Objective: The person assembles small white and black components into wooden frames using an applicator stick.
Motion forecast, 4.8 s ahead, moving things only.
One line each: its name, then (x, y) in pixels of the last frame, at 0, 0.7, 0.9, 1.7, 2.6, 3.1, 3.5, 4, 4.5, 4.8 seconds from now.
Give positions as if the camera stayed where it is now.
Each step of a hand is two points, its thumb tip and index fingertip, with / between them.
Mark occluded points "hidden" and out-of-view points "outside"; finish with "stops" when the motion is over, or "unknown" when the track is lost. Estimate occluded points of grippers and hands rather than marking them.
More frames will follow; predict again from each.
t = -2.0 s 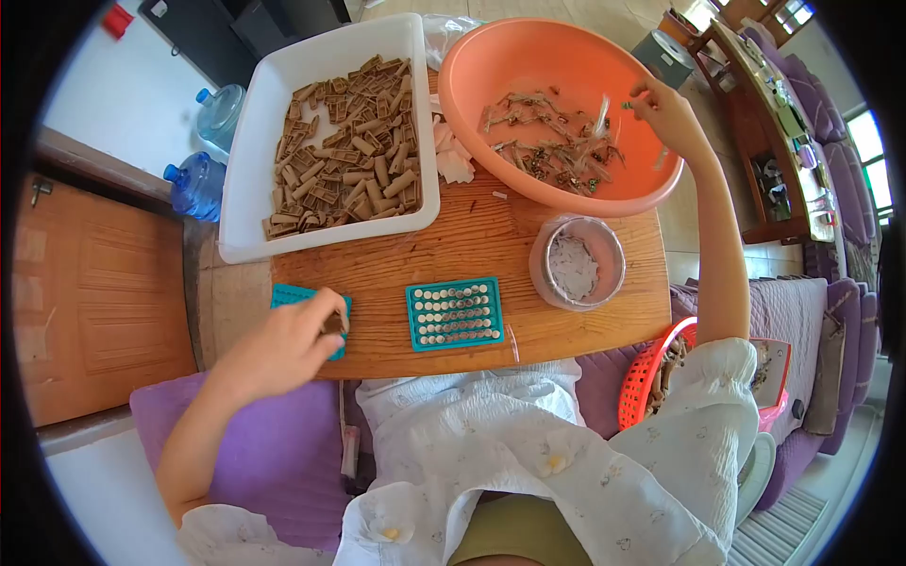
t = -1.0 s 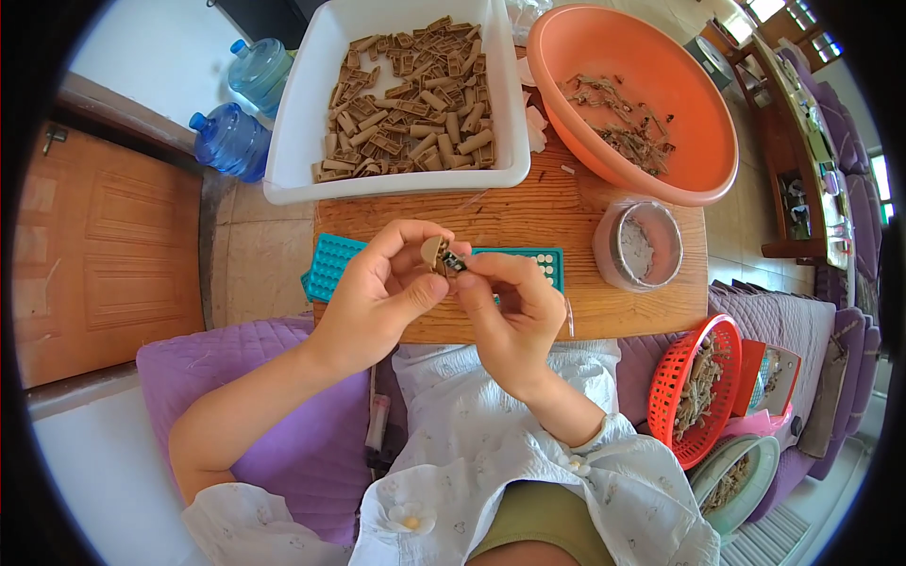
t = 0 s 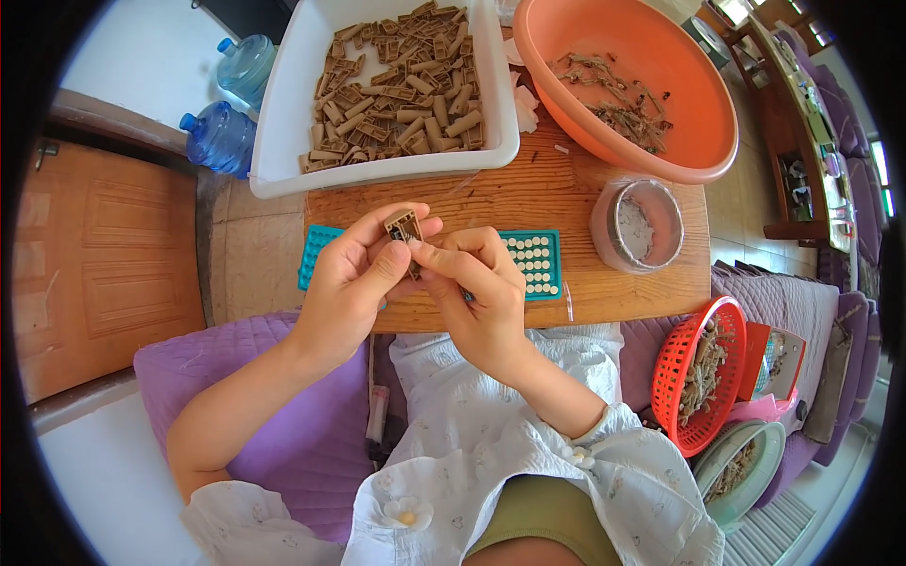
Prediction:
brown plastic half shell: (405, 236) (398, 232) (395, 234) (400, 233) (419, 265) (437, 292) (435, 290) (440, 283) (431, 299) (437, 297)
LED wire string with small circuit board: (406, 238) (402, 238) (398, 239) (397, 230) (417, 258) (433, 280) (432, 279) (437, 286) (429, 292) (434, 297)
silver button battery: hidden hidden hidden hidden hidden hidden (545, 243) (445, 282) (432, 299) (438, 306)
left hand: (401, 236)/(419, 206) (393, 234)/(404, 197) (388, 239)/(393, 192) (380, 218)/(398, 190) (416, 260)/(427, 236) (439, 277)/(450, 263) (436, 277)/(447, 257) (445, 300)/(454, 265) (432, 299)/(450, 281) (438, 306)/(454, 289)
right hand: (425, 268)/(416, 245) (443, 262)/(456, 233) (435, 264)/(445, 232) (427, 266)/(430, 210) (430, 272)/(424, 255) (556, 235)/(552, 223) (554, 242)/(551, 234) (457, 288)/(456, 279) (561, 276)/(560, 255) (560, 293)/(559, 282)

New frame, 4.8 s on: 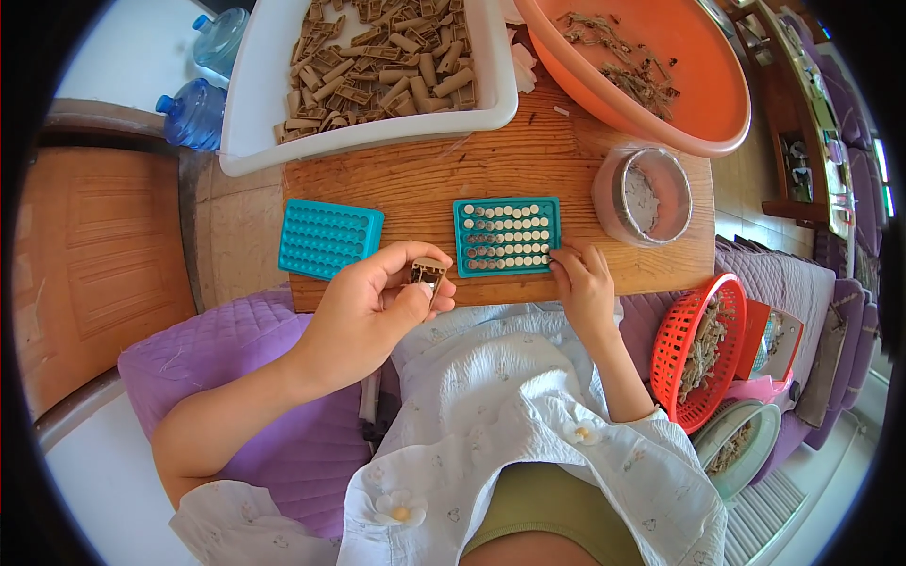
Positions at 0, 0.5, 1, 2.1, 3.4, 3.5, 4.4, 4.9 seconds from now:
brown plastic half shell: (426, 277) (446, 292) (429, 299) (438, 292) (456, 282) (456, 284) (469, 267) (480, 267)
LED wire string with small circuit board: (423, 277) (441, 295) (426, 287) (436, 292) hidden hidden hidden hidden
silver button battery: (549, 259) (465, 302) hidden (449, 293) hidden hidden hidden hidden
left hand: (428, 288)/(446, 267) (440, 311)/(455, 280) (434, 300)/(450, 279) (440, 304)/(449, 276) (455, 296)/(465, 283) (457, 294)/(467, 281) (473, 283)/(477, 261) (484, 283)/(487, 258)
right hand: (560, 266)/(559, 254) (477, 300)/(476, 283) (461, 318)/(447, 281) (459, 292)/(463, 283) (381, 45)/(379, 34) (379, 37)/(378, 28) (315, 47)/(308, 35) (369, 28)/(361, 34)

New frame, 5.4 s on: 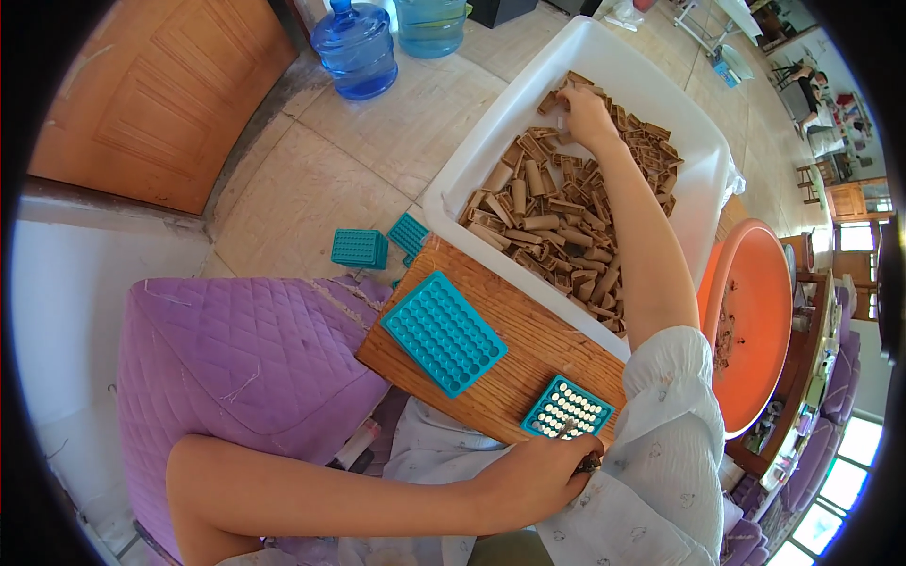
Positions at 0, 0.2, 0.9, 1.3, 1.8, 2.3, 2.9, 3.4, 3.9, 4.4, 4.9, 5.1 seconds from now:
brown plastic half shell: (589, 463) (586, 463) (611, 433) (625, 483) (616, 486) (608, 482) (575, 485) (574, 425) (563, 431) (549, 453) (549, 442) (550, 443)
LED wire string with small circuit board: hidden hidden (615, 424) (625, 482) (613, 494) (607, 488) (619, 434) (570, 462) (530, 481) (521, 489) (512, 497) (516, 497)
silver button battery: hidden hidden (615, 433) (625, 488) hidden hidden hidden hidden hidden hidden hidden hidden
silver button battery: hidden hidden (623, 422) (633, 480) hidden hidden hidden hidden hidden hidden hidden hidden
brown plastic half shell cover: hidden (596, 99) (608, 496) (651, 485) (636, 483) (602, 474) (565, 499) (569, 432) (562, 435) (551, 457) (553, 444) (553, 445)
small white plastic tab: hidden hidden hidden hidden hidden hidden hidden hidden hidden (670, 422) (617, 443) (570, 442)
left hand: (582, 477)/(592, 458) (584, 476)/(592, 454) (621, 423)/(637, 398) (623, 503)/(647, 442) (601, 510)/(636, 468) (593, 506)/(624, 468) (592, 523)/(611, 475) (597, 471)/(593, 437) (575, 433)/(565, 429) (563, 447)/(567, 435) (561, 424)/(565, 423) (560, 423)/(565, 429)
right hand: (568, 110)/(560, 93) (594, 106)/(591, 95) (609, 502)/(636, 473) (645, 503)/(675, 464) (618, 503)/(643, 453) (586, 484)/(626, 470) (545, 473)/(577, 463) (534, 446)/(552, 421) (666, 425)/(673, 412) (668, 429)/(672, 421) (631, 442)/(630, 439) (583, 440)/(582, 438)

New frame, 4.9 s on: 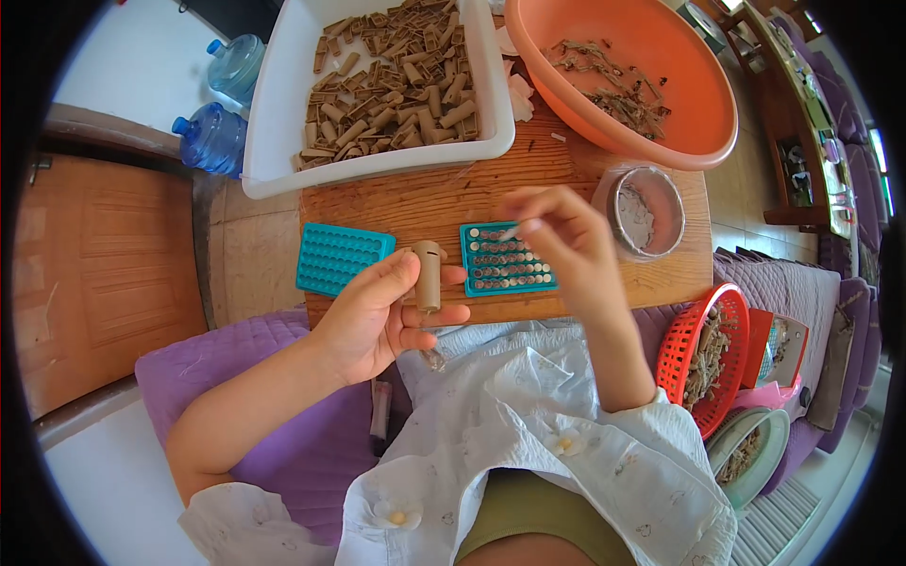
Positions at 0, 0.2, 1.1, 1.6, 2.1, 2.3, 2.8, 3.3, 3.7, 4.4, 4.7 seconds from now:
brown plastic half shell: (425, 277) (425, 278) (428, 293) (431, 298) (427, 294) (425, 297) (435, 283) (429, 273) (502, 308) hidden hidden
LED wire string with small circuit board: (433, 358) (436, 356) (422, 357) (425, 363) (420, 359) (423, 354) (432, 338) (428, 335) hidden hidden hidden
brown plastic half shell cover: (432, 277) (431, 278) (433, 294) (435, 299) (431, 295) (430, 298) (440, 284) (433, 274) (505, 311) hidden hidden
small white plastic tab: (510, 233) (442, 264) (443, 271) (446, 277) (439, 278) (439, 278) (452, 262) (443, 251) hidden hidden hidden
left hand: (405, 249)/(439, 252) (405, 250)/(440, 257) (426, 270)/(447, 277) (425, 271)/(449, 279) (421, 271)/(443, 277) (426, 273)/(446, 272) (431, 256)/(459, 248) (421, 245)/(447, 240) (431, 255)/(456, 248) (397, 100)/(409, 94) (400, 105)/(410, 99)
right hand: (526, 221)/(523, 220) (455, 252)/(454, 252) (454, 266)/(454, 265) (454, 276)/(459, 275) (445, 272)/(452, 273) (449, 276)/(454, 275) (462, 258)/(467, 253) (450, 250)/(455, 242) (531, 305)/(529, 272) (743, 231)/(738, 217) (681, 92)/(669, 76)

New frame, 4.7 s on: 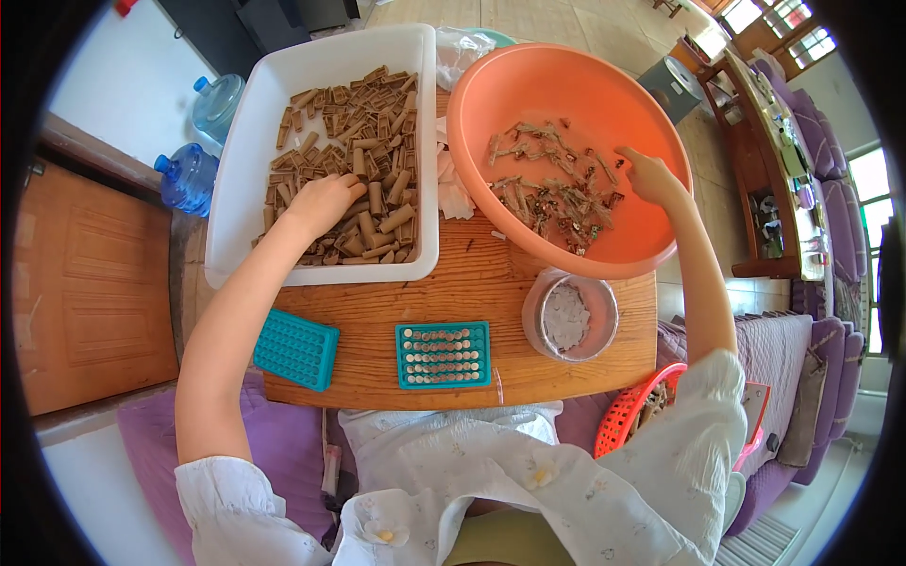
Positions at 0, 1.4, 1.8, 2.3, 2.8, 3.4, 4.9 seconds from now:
brown plastic half shell: hidden (323, 419) (307, 414) (335, 395) (325, 393) (302, 377) (361, 381)
LED wire string with small circuit board: hidden (373, 409) (365, 403) (369, 401) (336, 396) (311, 369) (357, 378)
left hand: (347, 197)/(357, 190) (370, 433)/(364, 400) (356, 426)/(348, 395) (349, 419)/(349, 373) (335, 418)/(340, 365) (293, 381)/(303, 328) (360, 387)/(371, 350)
right hand: (631, 173)/(620, 156) (392, 409)/(372, 397) (378, 410)/(374, 394) (378, 409)/(384, 409) (371, 411)/(361, 404) (356, 391)/(375, 358) (409, 369)/(412, 343)

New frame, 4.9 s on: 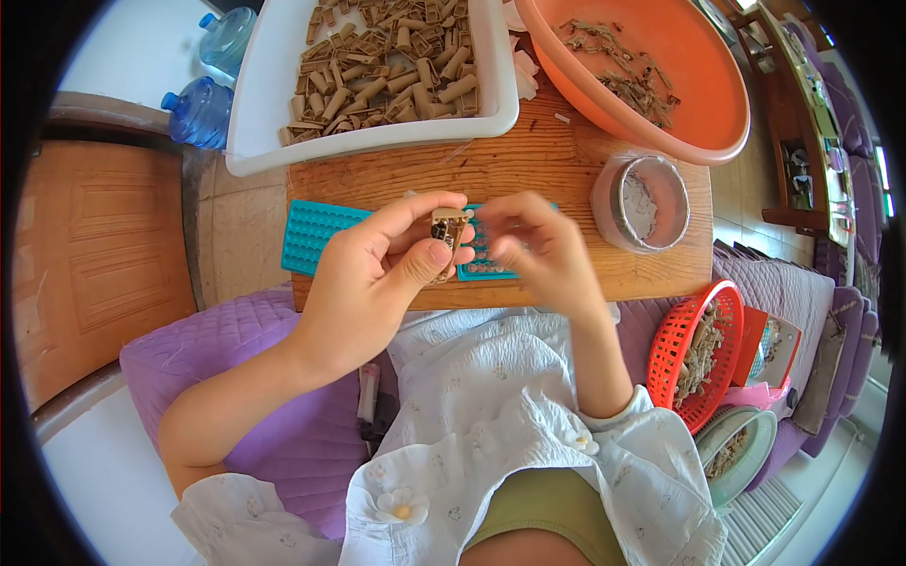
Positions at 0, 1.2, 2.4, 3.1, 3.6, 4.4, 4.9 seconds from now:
brown plastic half shell: (447, 238) (447, 285) (456, 294) (463, 293) (461, 300) (457, 254) (464, 238)
LED wire string with small circuit board: (443, 233) (445, 271) (453, 286) (460, 288) (459, 302) (455, 251) (463, 237)
silver button battery: hidden (453, 277) (458, 291) (466, 295) hidden hidden hidden
silver button battery: hidden hidden hidden (531, 274) (469, 302) hidden hidden
left hand: (450, 242)/(459, 200) (453, 275)/(471, 255) (460, 292)/(475, 278) (466, 300)/(478, 280) (465, 314)/(469, 289) (468, 265)/(477, 251) (470, 246)/(482, 237)
right hand: (490, 242)/(492, 212) (528, 259)/(532, 225) (515, 288)/(512, 263) (533, 278)/(533, 266) (478, 311)/(485, 299) (472, 256)/(454, 209) outside

